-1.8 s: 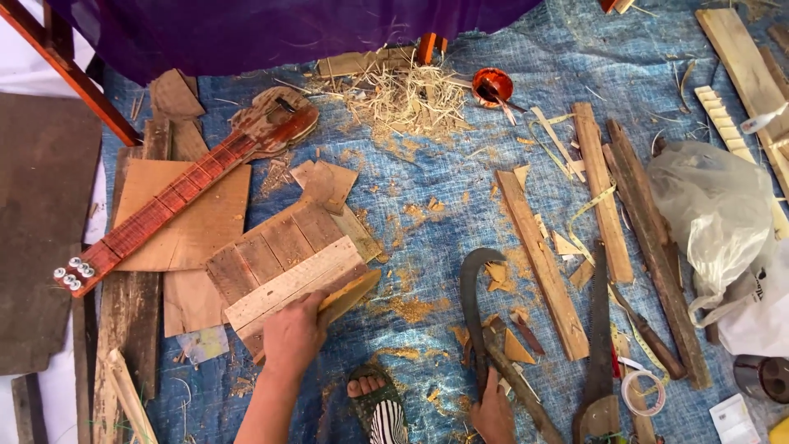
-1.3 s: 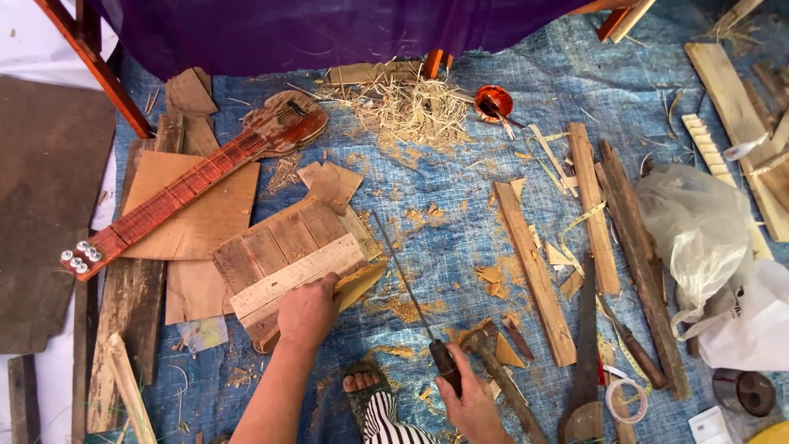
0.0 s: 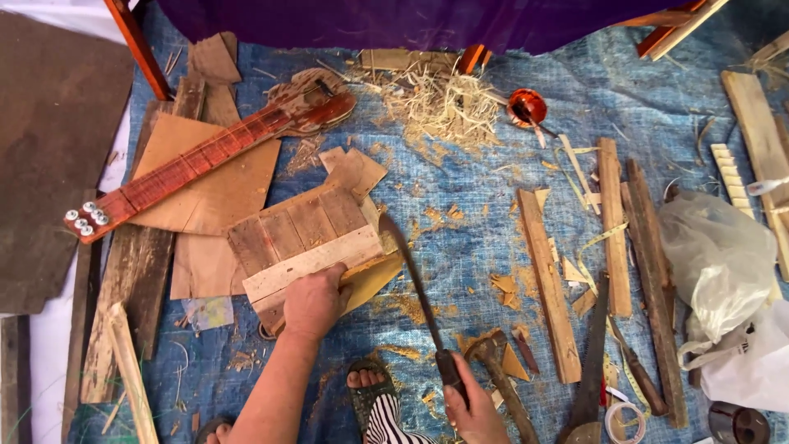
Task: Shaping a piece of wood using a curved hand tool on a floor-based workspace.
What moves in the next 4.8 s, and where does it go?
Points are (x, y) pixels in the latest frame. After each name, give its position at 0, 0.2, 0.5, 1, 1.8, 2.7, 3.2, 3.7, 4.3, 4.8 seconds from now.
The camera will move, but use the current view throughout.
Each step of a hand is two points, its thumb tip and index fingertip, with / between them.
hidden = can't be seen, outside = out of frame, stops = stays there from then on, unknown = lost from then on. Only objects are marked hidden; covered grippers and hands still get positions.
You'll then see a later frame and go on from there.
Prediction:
curved billhook knife: (425, 306) (457, 278) (422, 294) (478, 269) (425, 299) (474, 259) (529, 261) (539, 261) (544, 258) (488, 283)
right hand: (445, 384)/(447, 349) (458, 379)/(465, 340) (458, 372)/(461, 338) (474, 379)/(479, 341) (444, 373)/(443, 349) (466, 381)/(472, 343) (481, 383)/(488, 347) (486, 385)/(499, 347) (475, 377)/(489, 341) (467, 395)/(479, 358)

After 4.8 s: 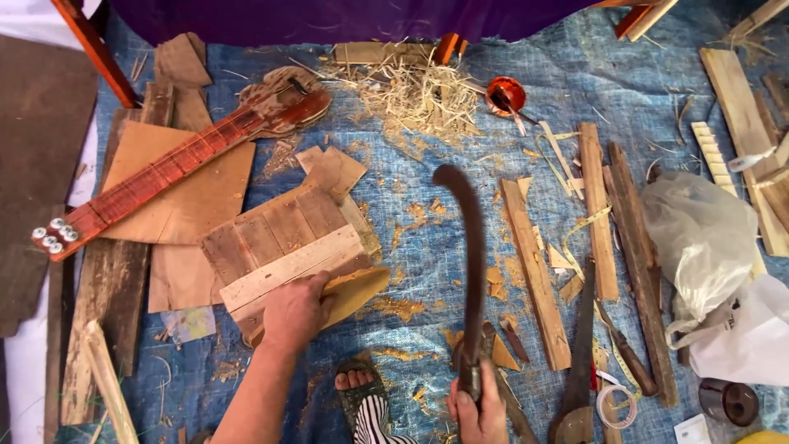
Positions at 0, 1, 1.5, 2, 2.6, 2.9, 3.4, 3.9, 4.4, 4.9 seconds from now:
rounded yellow wooden board: (344, 297) (350, 285) (347, 284) (344, 289) (339, 281) (340, 288) (339, 289) (351, 290) (337, 296) (362, 276)
curved billhook knife: (475, 277) (434, 303) (420, 306) (436, 301) (452, 284) (426, 316) (424, 331) (485, 298) (406, 312) (552, 276)
left hand: (327, 298)/(320, 288) (331, 296)/(324, 289) (329, 295)/(321, 290) (326, 297)/(318, 289) (320, 294)/(315, 284) (322, 294)/(316, 281) (319, 295)/(313, 283) (301, 293)/(293, 276) (304, 309)/(300, 279) (347, 283)/(342, 274)
right hand: (459, 392)/(469, 354) (444, 387)/(452, 359) (433, 392)/(437, 364) (441, 386)/(450, 355) (453, 378)/(462, 348) (429, 391)/(435, 360) (422, 389)/(429, 354) (474, 380)/(484, 357) (424, 394)/(427, 367) (476, 407)/(482, 378)

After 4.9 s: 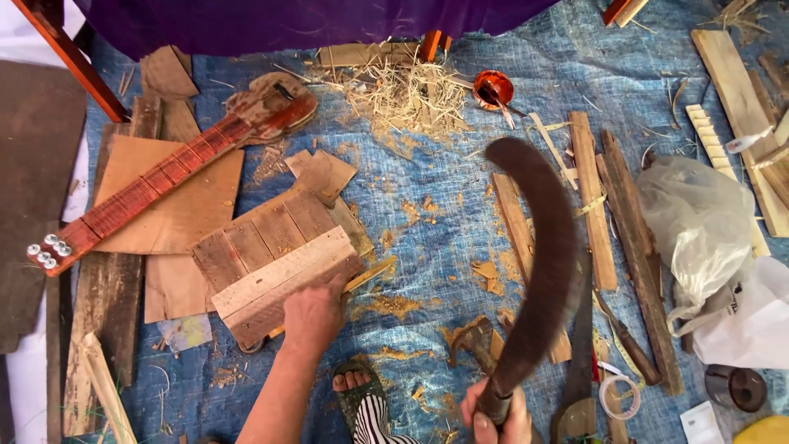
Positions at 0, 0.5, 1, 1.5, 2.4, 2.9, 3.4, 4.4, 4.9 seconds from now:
rounded yellow wooden board: (356, 282) (363, 295) (368, 288) (374, 298) (365, 291) (367, 285) (370, 294) (364, 285) (365, 288)
curved billhook knife: (550, 277) (446, 279) (467, 295) (443, 327) (464, 292) (436, 299) (442, 299) (757, 321) (733, 285)
left hand: (341, 290)/(336, 281) (349, 301)/(346, 296) (351, 301)/(349, 293) (359, 301)/(356, 299) (348, 299)/(346, 289) (348, 294)/(345, 287) (354, 295)/(348, 290) (351, 294)/(347, 284) (352, 296)/(352, 279)
right hand: (475, 414)/(481, 384) (461, 399)/(461, 370) (472, 380)/(471, 356) (458, 394)/(470, 359) (466, 408)/(479, 369) (449, 387)/(451, 357) (448, 379)/(454, 350) (499, 421)/(507, 400) (526, 411)/(547, 372)

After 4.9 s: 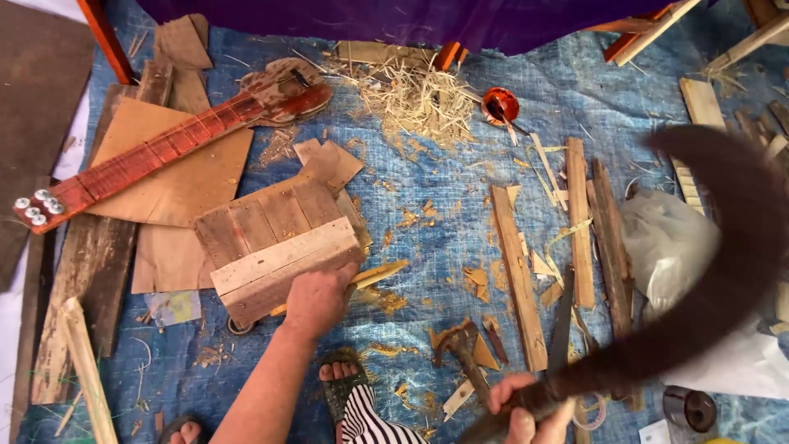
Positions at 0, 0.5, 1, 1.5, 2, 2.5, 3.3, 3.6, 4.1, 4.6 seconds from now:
rounded yellow wooden board: (364, 280) (362, 280) (364, 286) (363, 286) (361, 283) (362, 279) (362, 287) (355, 288) (352, 292) (353, 295)
curved billhook knife: (703, 302) (534, 268) (458, 299) (446, 300) (438, 339) (684, 413) (418, 310) (526, 277) (452, 308) (416, 310)
left hand: (350, 286)/(352, 270) (348, 285)/(350, 270) (349, 286)/(353, 275) (349, 286)/(345, 280) (347, 288)/(346, 279) (347, 286)/(345, 276) (344, 288)/(341, 282) (344, 288)/(337, 278) stops
right hand: (512, 405)/(534, 371) (489, 394)/(499, 356) (456, 393)/(466, 360) (445, 383)/(457, 355) (445, 388)/(450, 362) (499, 409)/(527, 380) (426, 391)/(435, 358) (483, 415)/(494, 376) (453, 402)/(467, 364) (426, 391)/(433, 360)

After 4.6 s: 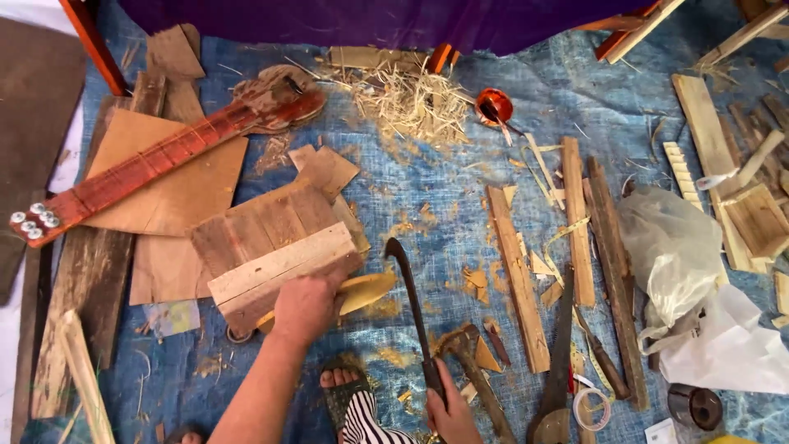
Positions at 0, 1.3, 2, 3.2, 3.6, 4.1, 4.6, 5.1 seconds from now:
rounded yellow wooden board: (351, 295) (372, 282) (375, 283) (372, 283) (372, 282) (373, 285) stops
curved billhook knife: (415, 308) (446, 308) (442, 317) (470, 302) (435, 329) (508, 292) (470, 274) (418, 314)
left hand: (337, 290)/(336, 275) (355, 282)/(354, 281) (352, 290)/(359, 281) (352, 285)/(356, 281) (352, 289)/(356, 282) stops
right hand: (427, 389)/(433, 357) (445, 408)/(459, 374) (467, 414)/(474, 379) (465, 392)/(480, 363) (444, 385)/(453, 349) (457, 404)/(461, 377) (459, 395)/(471, 353) (436, 389)/(431, 366)

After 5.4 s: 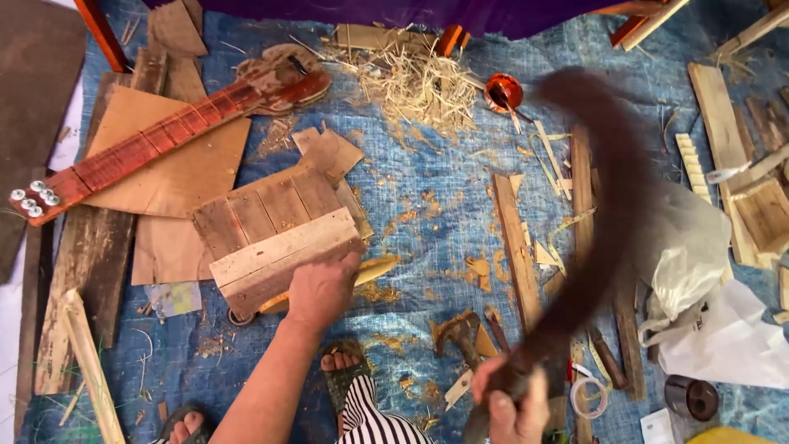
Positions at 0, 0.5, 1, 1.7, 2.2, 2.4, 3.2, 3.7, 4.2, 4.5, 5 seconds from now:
rounded yellow wooden board: (364, 273) (367, 276) (362, 275) (362, 275) (358, 273) (364, 281) (358, 276) (363, 271) (351, 272) (350, 275) (351, 288)
curved billhook knife: (610, 241) (424, 294) (434, 286) (409, 292) (574, 261) (407, 297) (439, 270) (409, 295) (407, 296) (498, 259) (409, 311)
right hand: (492, 387)/(501, 357) (436, 371)/(434, 345) (433, 365)/(442, 342) (423, 373)/(425, 347) (466, 387)/(475, 350) (420, 371)/(422, 348) (441, 377)/(437, 355) (420, 378)/(419, 358) (431, 381)/(440, 352) (462, 381)/(465, 357) (425, 394)/(420, 371)

